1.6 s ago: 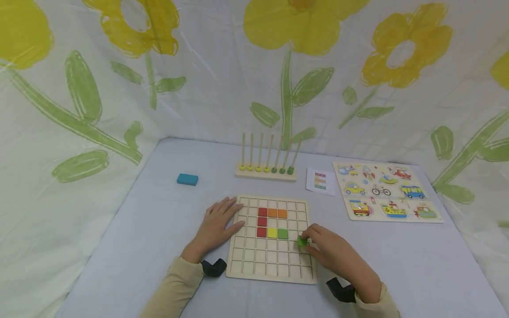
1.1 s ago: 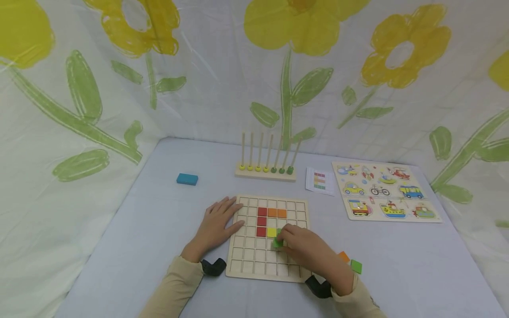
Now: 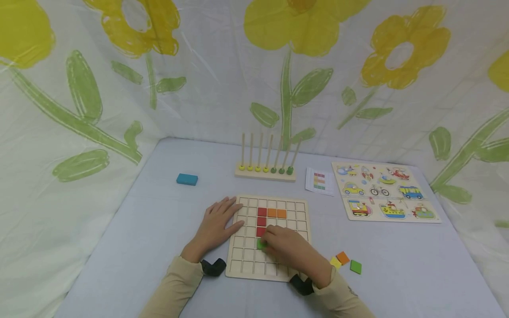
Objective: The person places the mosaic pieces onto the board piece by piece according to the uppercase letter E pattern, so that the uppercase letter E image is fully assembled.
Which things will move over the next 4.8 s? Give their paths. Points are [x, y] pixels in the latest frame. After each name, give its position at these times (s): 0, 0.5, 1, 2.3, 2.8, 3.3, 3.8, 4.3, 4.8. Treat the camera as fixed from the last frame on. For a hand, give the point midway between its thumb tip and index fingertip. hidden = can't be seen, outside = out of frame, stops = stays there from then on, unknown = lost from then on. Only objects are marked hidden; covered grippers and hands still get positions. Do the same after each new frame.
orange square mosaic tile: [342, 258] [342, 258] [342, 258] [342, 255] [338, 250] [300, 252] [270, 254] [259, 253] [259, 254]
right hand: [259, 248] [257, 247] [265, 244] [338, 260] [333, 256] [296, 257] [268, 259] [257, 257] [255, 258]

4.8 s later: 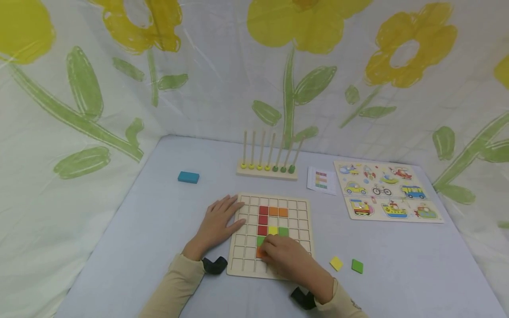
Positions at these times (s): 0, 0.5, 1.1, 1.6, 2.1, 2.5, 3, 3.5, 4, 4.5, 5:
green square mosaic tile: [357, 266] [357, 266] [357, 265] [357, 265] [355, 261] [348, 254] [301, 256] [277, 255] [272, 255] stops
right hand: [257, 257] [256, 257] [298, 244] [345, 267] [348, 263] [343, 257] [299, 260] [275, 262] [269, 259] [268, 260] [299, 258]

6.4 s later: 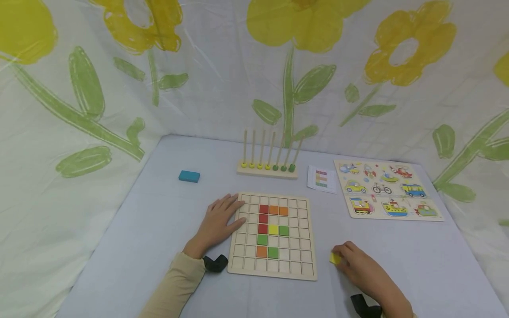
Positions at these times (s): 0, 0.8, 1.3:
yellow square mosaic tile: [336, 259] [292, 250] hidden
right hand: [331, 261] [289, 254] unknown

